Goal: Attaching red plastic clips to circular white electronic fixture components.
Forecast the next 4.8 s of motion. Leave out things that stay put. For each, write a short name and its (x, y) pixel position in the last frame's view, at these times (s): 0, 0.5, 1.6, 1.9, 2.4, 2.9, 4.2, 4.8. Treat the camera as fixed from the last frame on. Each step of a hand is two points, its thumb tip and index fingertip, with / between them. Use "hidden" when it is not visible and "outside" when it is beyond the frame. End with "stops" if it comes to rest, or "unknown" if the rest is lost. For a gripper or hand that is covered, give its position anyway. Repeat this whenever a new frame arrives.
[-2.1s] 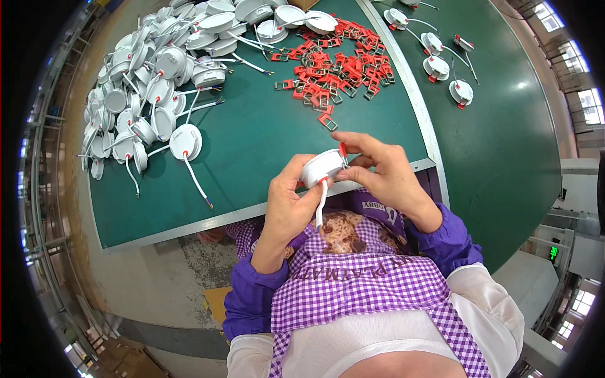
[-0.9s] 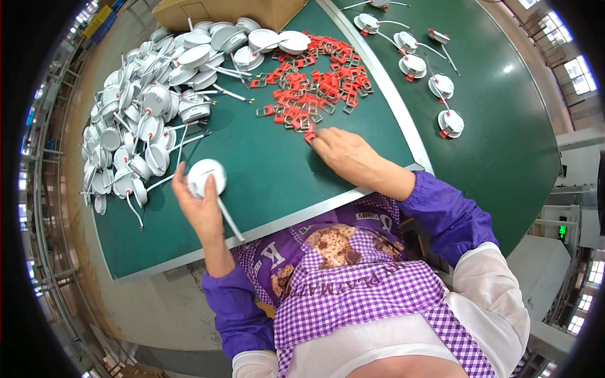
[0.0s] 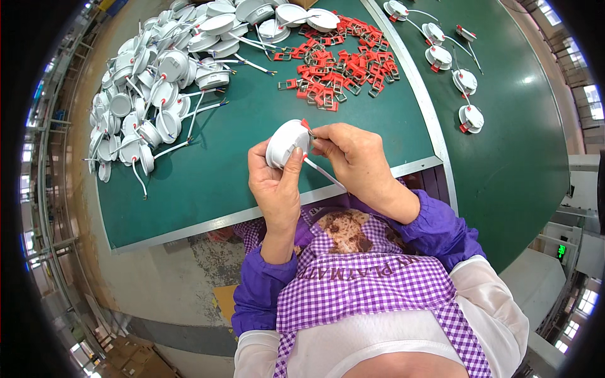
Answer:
round white light fixture with cable: (288, 145) (295, 144) (311, 141) (321, 146) (316, 151) (310, 153) (479, 117) (479, 117)
round white light fixture with cable: (213, 77) (213, 77) (213, 77) (213, 77) (213, 77) (213, 77) (216, 73) (314, 136)
red spring clip: hidden hidden (377, 87) (363, 92) (338, 118) (327, 136) (478, 102) (478, 102)
left hand: (296, 150)/(276, 140) (304, 150)/(285, 139) (297, 151)/(290, 130) (312, 159)/(302, 145) (320, 156)/(307, 140) (322, 156)/(310, 144) (208, 85)/(209, 67) (307, 142)/(301, 133)
right hand: (318, 143)/(317, 135) (323, 139)/(324, 132) (382, 84)/(391, 81) (364, 94)/(372, 90) (347, 122)/(348, 118) (337, 151)/(337, 143) (430, 102)/(430, 95) (365, 114)/(369, 108)

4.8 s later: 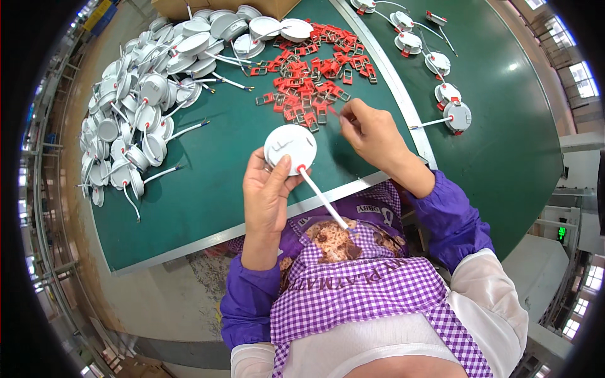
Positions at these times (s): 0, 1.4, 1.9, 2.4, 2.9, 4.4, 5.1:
round white light fixture with cable: (290, 149) (289, 159) (289, 156) (288, 154) (290, 165) stops
red spring clip: (333, 112) (313, 142) (309, 140) (307, 138) (310, 149) hidden (281, 186)
left hand: (286, 155)/(280, 146) (298, 164)/(284, 154) (298, 161)/(284, 151) (296, 160)/(282, 149) (296, 173)/(284, 161) (295, 164)/(283, 156) (304, 167)/(293, 149)
right hand: (343, 121)/(346, 115) (326, 152)/(322, 143) (319, 155)/(318, 145) (316, 154)/(314, 144) (317, 162)/(314, 133) (317, 146)/(319, 135) (318, 161)/(318, 153)

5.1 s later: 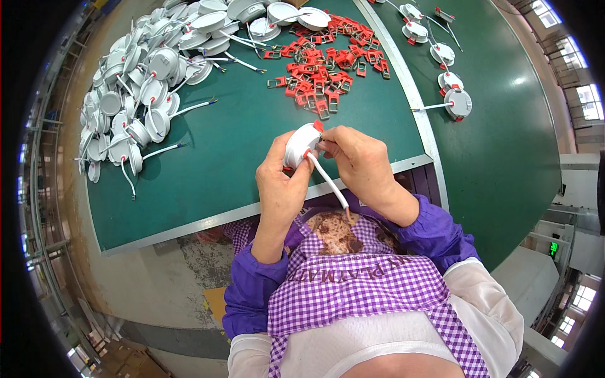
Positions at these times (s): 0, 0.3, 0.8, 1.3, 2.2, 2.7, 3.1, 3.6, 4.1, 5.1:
round white light fixture with cable: (302, 146) (312, 152) (389, 137) (464, 109) stops
round white light fixture with cable: (198, 71) (198, 71) (198, 71) (195, 62) (229, 113) stops
round white light fixture with cable: (157, 125) (157, 125) (157, 125) (157, 125) (157, 125) (184, 107) (175, 120) (283, 143) (284, 141) (303, 167)
red spring clip: (286, 170) (290, 174) (369, 153) hidden hidden hidden hidden hidden hidden hidden
red spring clip: (320, 129) (331, 132) (406, 116) (460, 95) stops
red spring clip: hidden hidden hidden hidden hidden (326, 104) (328, 106) (314, 145) (303, 127) (320, 148)
left hand: (311, 153)/(302, 134) (318, 164)/(310, 144) (354, 163)/(348, 124) (208, 66)/(203, 51) (226, 118)/(213, 81) (193, 116)/(182, 94) (189, 126)/(173, 114) (290, 146)/(278, 134) (297, 144)/(284, 135) (314, 174)/(303, 161)
right hand: (327, 148)/(328, 139) (334, 149)/(338, 125) (407, 132)/(397, 111) (402, 98)/(406, 80) (333, 116)/(344, 106) (331, 109)/(340, 103) (334, 113)/(339, 108) (319, 140)/(319, 136) (317, 141)/(314, 130) (329, 160)/(325, 139)

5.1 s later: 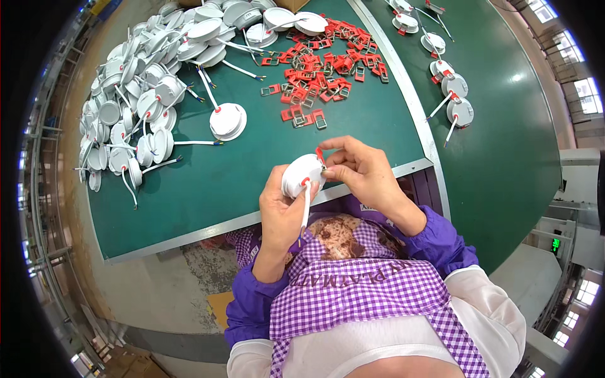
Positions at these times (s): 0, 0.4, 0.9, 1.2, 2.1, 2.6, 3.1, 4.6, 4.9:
round white light fixture with cable: (228, 122) (228, 122) (228, 122) (228, 122) (228, 122) (228, 122) (228, 122) (276, 151) (277, 151)
round white light fixture with cable: (303, 176) (278, 178) (295, 174) (294, 171) (295, 169) (306, 173) (343, 165) (436, 111) (436, 111)
red spring clip: (320, 119) (322, 118) (313, 148) (311, 153) (315, 150) (324, 151) (357, 150) hidden hidden
red spring clip: hidden hidden hidden hidden hidden hidden hidden (300, 113) (293, 126)
left hand: (315, 181)/(304, 168) (278, 178)/(268, 160) (304, 173)/(295, 157) (311, 169)/(300, 154) (313, 170)/(303, 152) (324, 174)/(315, 158) (346, 179)/(344, 157) (263, 148)/(259, 139) (279, 151)/(266, 140)
right hand: (329, 166)/(325, 145) (332, 134)/(327, 125) (330, 148)/(328, 140) (327, 163)/(322, 152) (332, 166)/(325, 157) (338, 162)/(337, 155) (355, 170)/(347, 140) (312, 118)/(313, 116) (308, 132)/(305, 120)

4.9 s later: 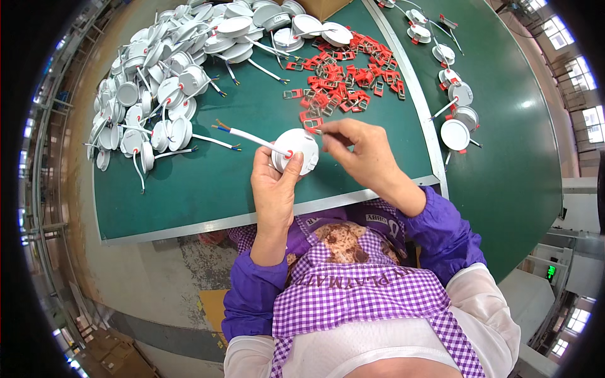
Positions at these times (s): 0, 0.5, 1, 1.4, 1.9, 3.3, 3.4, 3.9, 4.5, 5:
round white light fixture with cable: (295, 152) (298, 152) (308, 175) (310, 183) (270, 181) (305, 165) (307, 166) (336, 174) (470, 140) (467, 139)
bunch of white light fixtures: (186, 60) (186, 60) (186, 60) (186, 60) (186, 60) (186, 60) (186, 60) (186, 60) (186, 60) (188, 46)
red spring clip: (315, 130) (315, 137) (327, 158) (327, 164) hidden hidden hidden hidden hidden hidden
red spring clip: (313, 122) (313, 122) (313, 122) (313, 122) (305, 119) (317, 151) (320, 149) (354, 155) hidden hidden
left hand: (298, 153)/(285, 141) (307, 155)/(295, 141) (316, 180)/(307, 159) (318, 192)/(311, 172) (270, 191)/(261, 168) (319, 168)/(308, 151) (320, 170)/(311, 153) (347, 183)/(341, 164) (250, 50)/(235, 37) (217, 3)/(203, 3)
right hand: (329, 137)/(326, 126) (329, 154)/(324, 145) (331, 174)/(330, 147) (328, 183)/(326, 157) (306, 127)/(313, 122) (333, 166)/(329, 156) (334, 165)/(330, 155) (353, 176)/(346, 141) (485, 129)/(490, 115) (308, 34)/(311, 1)

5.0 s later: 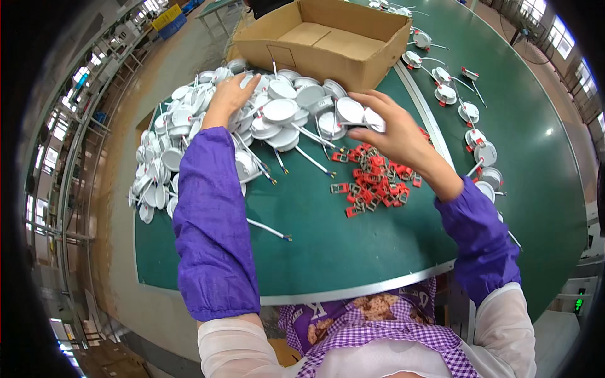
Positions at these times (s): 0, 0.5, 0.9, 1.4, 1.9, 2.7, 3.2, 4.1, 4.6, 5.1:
round white light fixture with cable: (281, 111) (287, 114) (282, 182) (289, 209) (289, 213) (345, 259) (345, 259) (354, 285) (347, 276) (356, 273)
bunch of white light fixtures: (232, 118) (244, 114) (241, 148) (237, 166) stops
red spring clip: hidden hidden (365, 227) (365, 227) (361, 226) (369, 226) (358, 236) (370, 266) hidden hidden
red spring clip: hidden hidden hidden hidden hidden hidden (378, 232) (378, 232) (379, 230) (375, 253)
left hand: (258, 77)/(243, 73) (274, 102)/(266, 84) (267, 150)/(266, 118) (278, 183)/(277, 149) (296, 225)/(290, 183) (349, 261)/(338, 242) (355, 261)/(342, 248) (361, 291)/(352, 277) (350, 286)/(339, 269) (363, 274)/(355, 259)
right hand: (353, 135)/(355, 95) (278, 91)/(288, 75) (280, 153)/(282, 117) (413, 175)/(411, 162) (371, 237)/(368, 229) (378, 245)/(380, 236) (370, 261)/(368, 252) (373, 283)/(377, 261) (387, 236)/(385, 228) (386, 247)/(381, 240)

